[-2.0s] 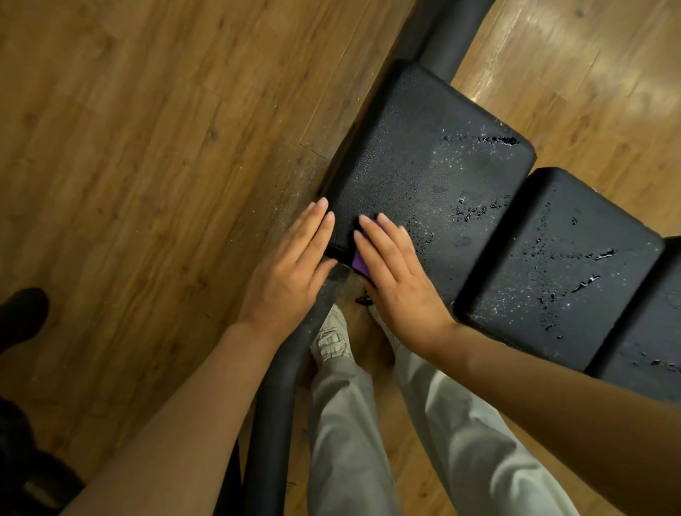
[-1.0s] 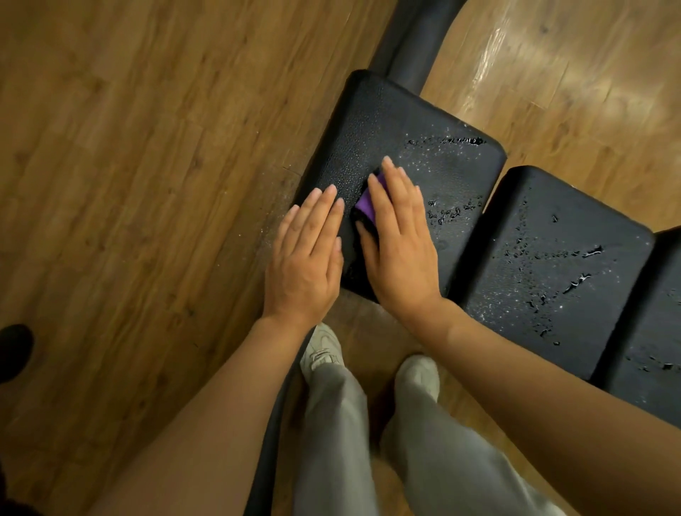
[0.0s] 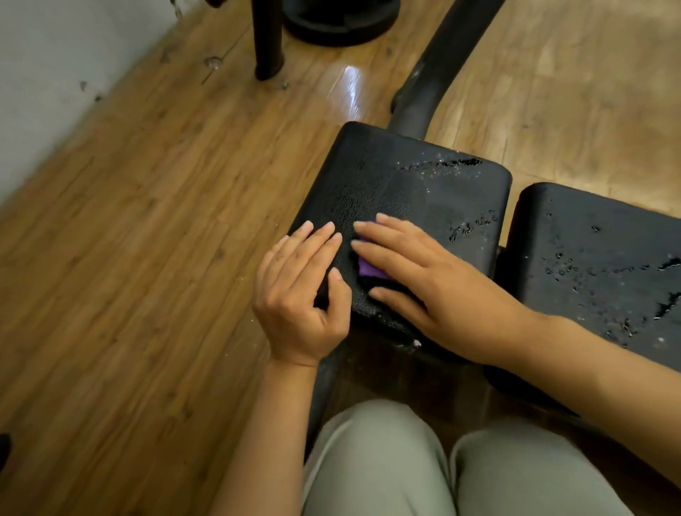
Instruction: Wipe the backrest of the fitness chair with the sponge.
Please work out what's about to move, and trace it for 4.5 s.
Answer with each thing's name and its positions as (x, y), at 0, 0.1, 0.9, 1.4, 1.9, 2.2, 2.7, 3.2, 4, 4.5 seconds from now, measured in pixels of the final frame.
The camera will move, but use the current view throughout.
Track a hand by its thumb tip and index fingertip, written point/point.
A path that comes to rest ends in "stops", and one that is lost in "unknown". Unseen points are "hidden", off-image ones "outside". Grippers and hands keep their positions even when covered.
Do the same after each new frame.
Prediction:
purple and black sponge: (372, 267) (375, 273) (392, 152) (383, 171) (419, 172) (433, 152) (431, 196) (411, 291) (461, 222) (457, 252)
left hand: (330, 262)/(336, 233) (328, 261)/(337, 235) (324, 261)/(334, 236) (336, 264)/(339, 233) (344, 263)/(346, 230) (361, 259)/(364, 222) (363, 262)/(361, 222) (365, 268)/(360, 228) (393, 284)/(365, 233) (391, 264)/(367, 233)
right hand: (371, 283)/(357, 235) (375, 291)/(355, 245) (386, 174)/(386, 145) (376, 186)/(371, 156) (415, 189)/(410, 156) (427, 162)/(430, 131) (424, 215)/(419, 176) (408, 308)/(388, 263) (451, 236)/(467, 192) (432, 275)/(463, 213)

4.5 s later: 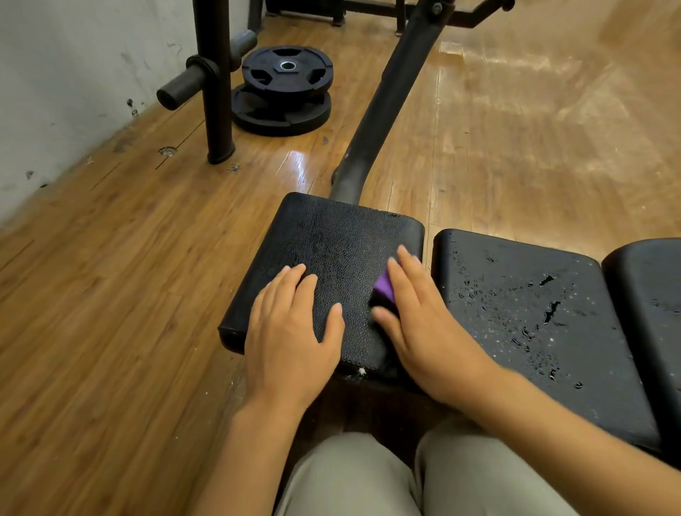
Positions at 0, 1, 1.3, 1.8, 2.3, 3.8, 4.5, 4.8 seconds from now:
purple and black sponge: (385, 287) (403, 222) (380, 300) (396, 260) (410, 315) (433, 265) (447, 275) (448, 235)
left hand: (333, 304)/(311, 281) (354, 291)/(332, 255) (351, 289)/(331, 257) (346, 289)/(330, 261) (347, 290)/(334, 260) (380, 305)/(374, 277) stops
right hand: (366, 308)/(387, 256) (394, 234)/(417, 203) (369, 326)/(391, 284) (380, 280)/(409, 248) (401, 340)/(408, 282) (432, 268)/(432, 263) (443, 297)/(453, 264) (445, 255)/(447, 228)

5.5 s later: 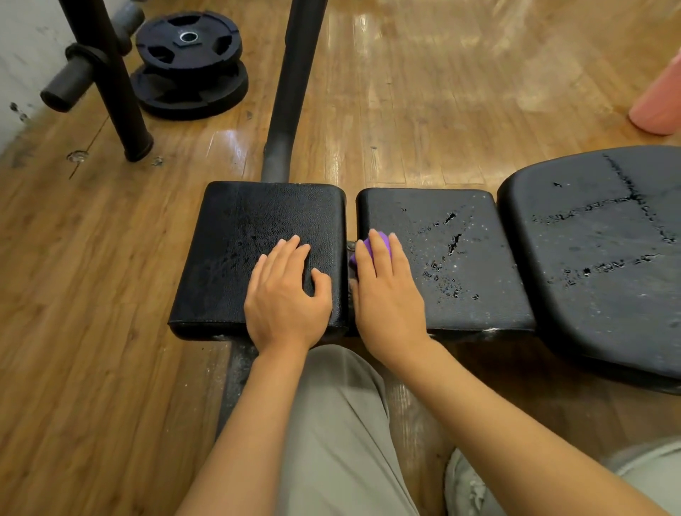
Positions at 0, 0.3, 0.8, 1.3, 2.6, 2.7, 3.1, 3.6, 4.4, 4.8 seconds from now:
purple and black sponge: (375, 246) (384, 302) (397, 279) (389, 231) (408, 207) (405, 197) (421, 291) (416, 250) (453, 311) (436, 258)
left hand: (311, 268)/(304, 246) (313, 269)/(304, 246) (313, 271)/(304, 246) (312, 270)/(304, 246) (311, 270)/(302, 246) (311, 270)/(304, 246) (311, 271)/(303, 246) (311, 270)/(303, 246) (401, 290)/(400, 264) (398, 290)/(400, 262)
right hand: (359, 278)/(369, 255) (388, 341)/(386, 297) (392, 296)/(400, 275) (380, 248)/(391, 217) (405, 220)/(414, 189) (400, 209)/(410, 180) (416, 317)/(418, 283) (410, 270)/(415, 248) (452, 340)/(445, 294) (433, 265)/(434, 245)

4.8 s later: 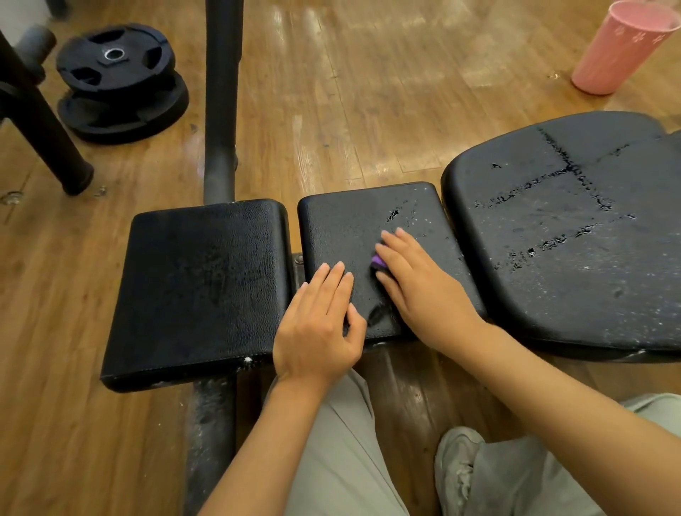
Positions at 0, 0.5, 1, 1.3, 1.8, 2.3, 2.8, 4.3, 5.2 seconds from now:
purple and black sponge: (381, 262) (388, 278) (372, 229) (379, 236) (406, 186) (412, 259) (395, 220) (427, 213) (422, 233)
right hand: (377, 271)/(379, 247) (383, 309)/(379, 257) (371, 240)/(372, 208) (378, 246)/(378, 215) (406, 195)/(407, 174) (413, 284)/(401, 256) (395, 233)/(395, 207) (415, 228)/(435, 192) (415, 245)/(429, 207)

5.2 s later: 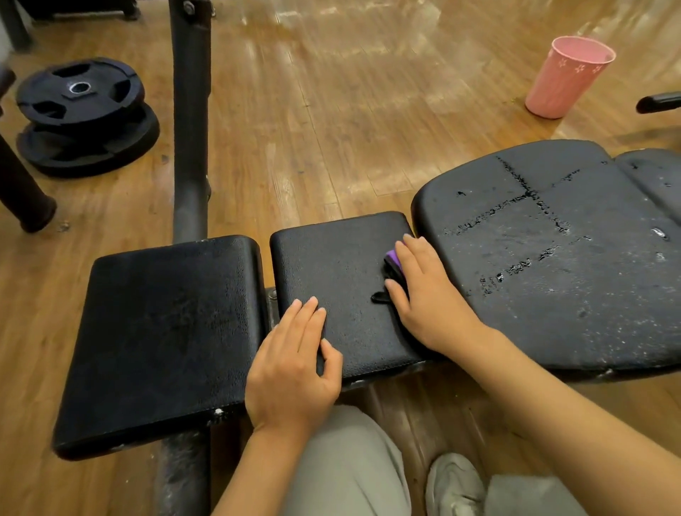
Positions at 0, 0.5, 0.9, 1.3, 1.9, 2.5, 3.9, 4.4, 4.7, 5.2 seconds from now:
purple and black sponge: (395, 263) (423, 264) (416, 244) (410, 226) (474, 321) (489, 319) (428, 213) (441, 240) (419, 186) (446, 214)
left hand: (322, 338)/(321, 308) (371, 319)/(352, 298) (415, 270)/(387, 244) (413, 271)/(385, 245) (413, 271)/(385, 245) (414, 272)/(386, 247) (414, 274)/(386, 247) (417, 282)/(387, 264) (416, 280)/(386, 261) (420, 277)/(386, 256)
right hand: (388, 276)/(400, 237) (435, 290)/(421, 266) (441, 280)/(436, 271) (409, 228)/(411, 218) (487, 359)/(471, 345) (487, 372)/(481, 324) (423, 235)/(420, 202) (442, 269)/(434, 244) (413, 204)/(412, 176) (436, 236)/(432, 207)

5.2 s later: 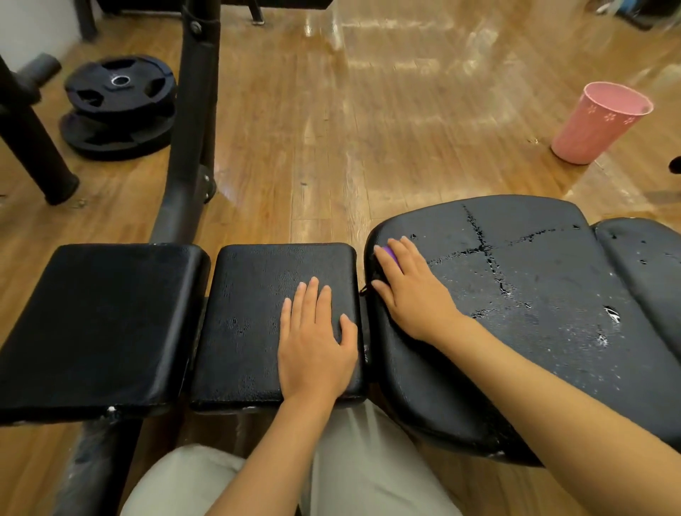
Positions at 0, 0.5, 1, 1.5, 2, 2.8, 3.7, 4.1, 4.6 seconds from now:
purple and black sponge: (389, 255) (397, 249) (396, 240) (419, 330) (404, 300) (408, 303) (474, 386) (439, 287) (440, 333)
right hand: (373, 276)/(381, 245) (385, 273)/(392, 248) (384, 257)/(391, 222) (414, 370)/(410, 336) (392, 317)/(401, 295) (398, 332)/(392, 298) (470, 422)/(457, 381) (424, 317)/(425, 288) (446, 353)/(422, 315)

